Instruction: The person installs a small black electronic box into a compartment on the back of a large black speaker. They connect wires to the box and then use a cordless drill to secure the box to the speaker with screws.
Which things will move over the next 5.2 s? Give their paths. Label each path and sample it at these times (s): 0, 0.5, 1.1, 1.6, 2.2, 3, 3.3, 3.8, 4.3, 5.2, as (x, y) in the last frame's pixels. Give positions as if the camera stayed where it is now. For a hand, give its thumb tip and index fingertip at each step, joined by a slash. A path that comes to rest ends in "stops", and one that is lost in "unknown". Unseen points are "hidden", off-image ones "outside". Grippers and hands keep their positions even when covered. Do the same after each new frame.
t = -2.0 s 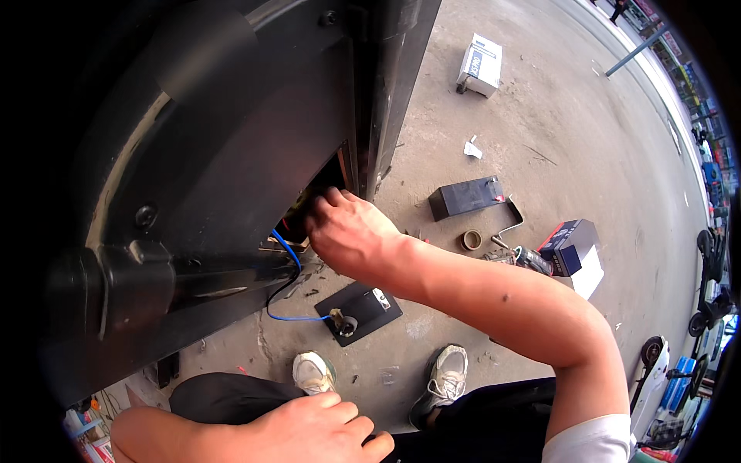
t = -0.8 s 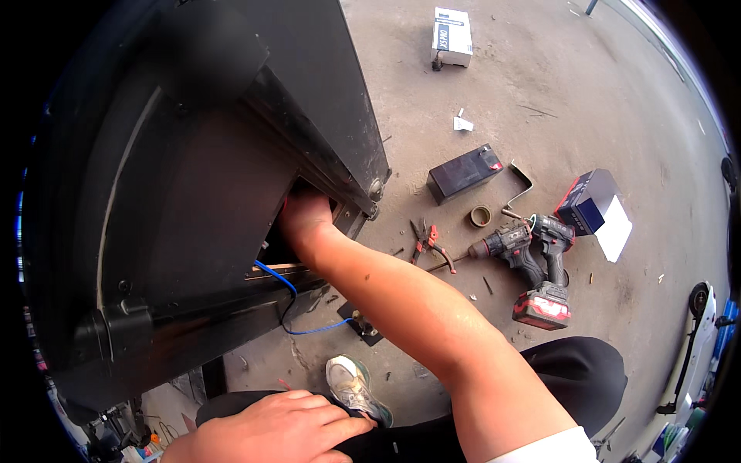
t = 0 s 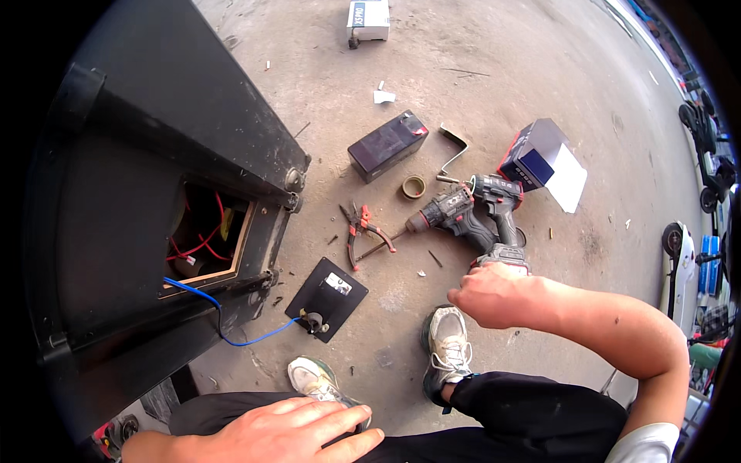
black electronic box with faceplate: (326, 300) (326, 300) (319, 302) (394, 295) (395, 336) (321, 331) (288, 299) (287, 303) (289, 307) (307, 259)
red and black wire with white connector: (195, 247) (195, 247) (195, 247) (195, 247) (195, 247) (222, 229) (211, 230) (214, 201) (215, 214) (223, 223)
blue cable: (219, 317) (219, 317) (219, 317) (260, 305) (232, 303) (209, 324) (190, 288) (190, 288) (186, 288) (170, 282)
left hand: outside/(371, 441) (355, 459)/(374, 434) (332, 462)/(336, 450) (330, 402)/(321, 361) (382, 353)/(326, 303) (327, 359)/(276, 308) (299, 328)/(242, 280) (293, 312)/(237, 291) (287, 308)/(262, 275) (293, 269)/(287, 224)
right hand: (477, 307)/(475, 301) (198, 230)/(209, 221) (333, 301)/(321, 288) (393, 290)/(390, 269) (357, 329)/(340, 299) (255, 257)/(266, 248) (240, 260)/(258, 242) (229, 225)/(246, 224) (236, 238)/(240, 234) (330, 217)/(260, 205)

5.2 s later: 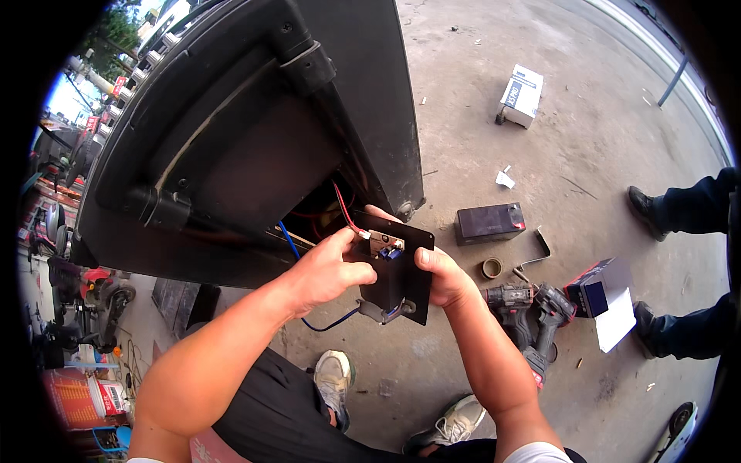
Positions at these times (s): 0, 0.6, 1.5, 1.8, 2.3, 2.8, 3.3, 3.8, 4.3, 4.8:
black electronic box with faceplate: (391, 272) (401, 282) (394, 263) (389, 264) (386, 267) (388, 266) (386, 266) (386, 265) (384, 264) (388, 250)
red and black wire with white connector: (346, 213) (325, 196) (373, 221) (379, 226) (379, 232) (379, 229) (380, 230) (381, 231) (349, 202) (354, 209)
left hand: (373, 274)/(384, 240) (322, 194)/(340, 211) (367, 218)/(376, 213) (370, 224)/(373, 222) (369, 229)/(368, 226) (365, 226)/(364, 225) (368, 228)/(368, 224) (366, 228)/(365, 224) (364, 232)/(367, 227) (367, 242)/(368, 232)
right hand: (424, 253)/(372, 215) (446, 211)/(397, 222) (437, 215)/(393, 198) (432, 214)/(394, 191) (407, 221)/(391, 190) (426, 204)/(389, 194) (411, 218)/(391, 190) (401, 221)/(394, 188) (400, 241)/(395, 191) (398, 267)/(410, 193)

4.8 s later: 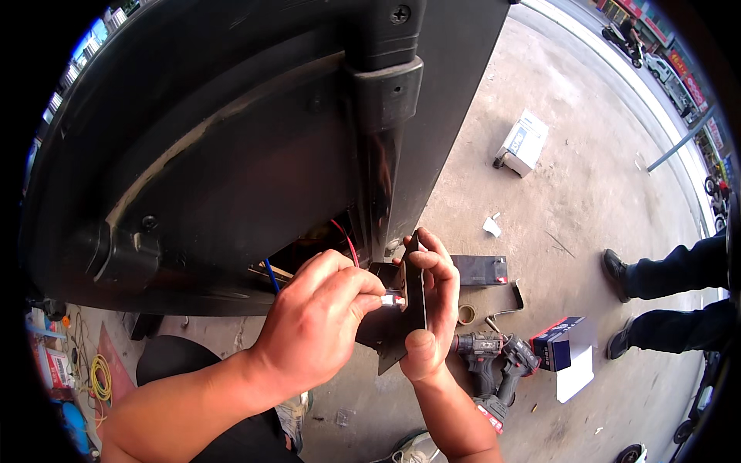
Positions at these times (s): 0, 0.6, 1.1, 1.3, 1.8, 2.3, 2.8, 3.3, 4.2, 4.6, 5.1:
black electronic box with faceplate: (394, 315) (396, 293) (398, 291) (397, 291) (389, 294) (375, 322) (411, 307) (426, 300) (425, 292) (415, 288) (406, 288)
red and black wire with white connector: (353, 252) (355, 247) (357, 248) (359, 248) (358, 251) (358, 241) (412, 241) stops
blue cable: (272, 275) (272, 275) (272, 275) (272, 275) (272, 275) (272, 275) (272, 275) (314, 316) (336, 290) (352, 234) (344, 293)
left hand: (367, 297)/(372, 289) (365, 299)/(372, 288) (364, 300)/(367, 291) (364, 302)/(365, 293) (366, 303)/(369, 293) (368, 292)/(377, 277) (300, 424)/(280, 396) (352, 338)/(348, 328) (311, 276)/(309, 237) (325, 286)/(347, 240) (314, 267)/(328, 230)
right hand: (413, 345)/(420, 246) (390, 360)/(419, 254) (353, 360)/(417, 256) (349, 357)/(416, 254) (361, 352)/(399, 258) (400, 312)/(394, 252) (494, 233)/(425, 228) (517, 220)/(442, 210) (505, 206)/(439, 204) (483, 222)/(435, 211) (470, 223)/(430, 213)

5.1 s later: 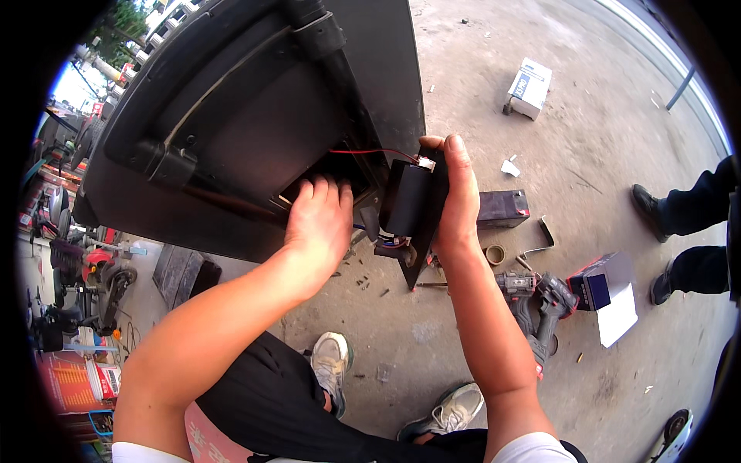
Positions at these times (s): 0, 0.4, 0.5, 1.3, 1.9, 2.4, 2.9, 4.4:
black electronic box with faceplate: (411, 212) (378, 211) (369, 212) (348, 195) (360, 215) (359, 223) (362, 213) (315, 191)
left hand: (334, 215)/(342, 180) (325, 272)/(329, 256) (327, 299)/(333, 280) (351, 246)/(366, 240) (329, 262)/(328, 261) (352, 259)/(364, 246) (345, 263)/(364, 256) (279, 240)/(270, 218)
right hand: (454, 141)/(422, 144) (383, 171)/(409, 142) (376, 177)/(406, 144) (392, 212)/(394, 182) (400, 198)/(401, 183) (390, 210)/(410, 169) (421, 217)/(416, 203) (338, 217)/(340, 209)

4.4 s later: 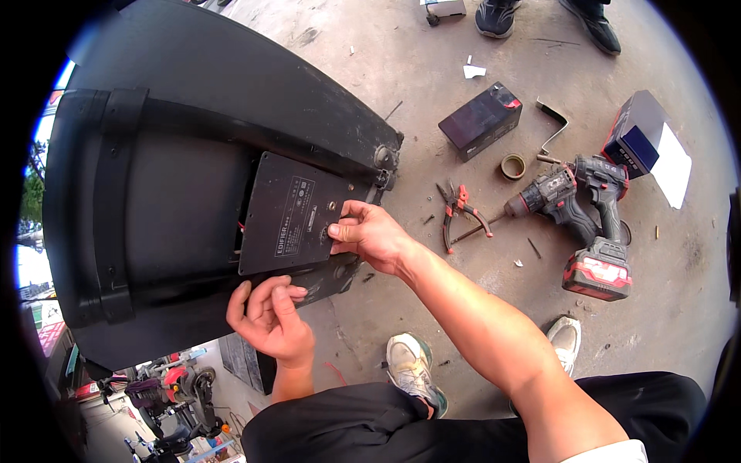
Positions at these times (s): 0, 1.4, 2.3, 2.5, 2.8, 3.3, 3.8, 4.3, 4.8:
black electronic box with faceplate: (295, 215) (279, 204) (295, 210) stops
cordless drill with long bit: (556, 199) (556, 199) (556, 199) (556, 199) (553, 201) (548, 199) (631, 179) (541, 266) (556, 259)
compact cordless impact driver: (602, 183) (602, 183) (580, 186) (584, 178) (589, 197) stops
small black screw: hidden hidden (397, 265) (396, 270) (396, 265) (399, 290) (449, 295) (374, 229) (380, 223)
left hand: (274, 287)/(253, 273) (329, 252)/(320, 222) (399, 275)/(398, 259) (397, 269)/(398, 260) (394, 269)/(395, 260) (399, 289)/(402, 284) (443, 294)/(455, 283) (371, 219)/(373, 209) (373, 227)/(374, 215)
right hand: (329, 226)/(328, 217) (298, 226)/(335, 218) (570, 172)/(585, 169) (586, 210)/(597, 199) (600, 233)/(600, 226) (583, 238)/(593, 222) (645, 238)/(633, 182) (566, 317)/(550, 290) (563, 315)/(553, 287)

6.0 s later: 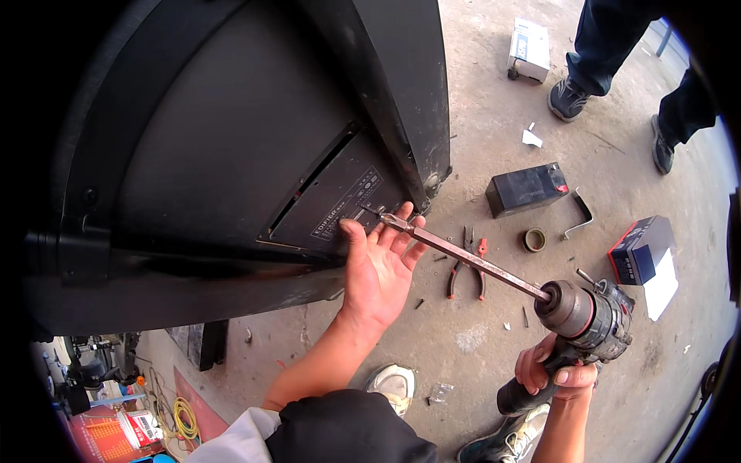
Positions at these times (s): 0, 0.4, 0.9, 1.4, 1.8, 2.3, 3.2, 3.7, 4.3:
cordless drill with long bit: (591, 326) (579, 327) (559, 318) (551, 314) (547, 311) (544, 398) (527, 405) (523, 397) (520, 381)
small black screw: (369, 210) (367, 192) (332, 191) (321, 189) (318, 186) (311, 185) (311, 184) (312, 185) (295, 178)
left hand: (343, 219)/(399, 209) (333, 228)/(397, 204) (323, 236)/(392, 201) (325, 237)/(393, 205) (325, 235)/(394, 204) (319, 234)/(396, 206) (329, 228)/(396, 205) (329, 229)/(396, 206) (406, 278)/(411, 266)
right hand: (565, 382)/(542, 355) (552, 382)/(532, 353) (537, 375)/(516, 346) (526, 371)/(505, 340) (521, 369)/(501, 338) (504, 394)/(515, 362) (510, 390)/(524, 365) (507, 380)/(525, 360) (513, 377)/(531, 351)

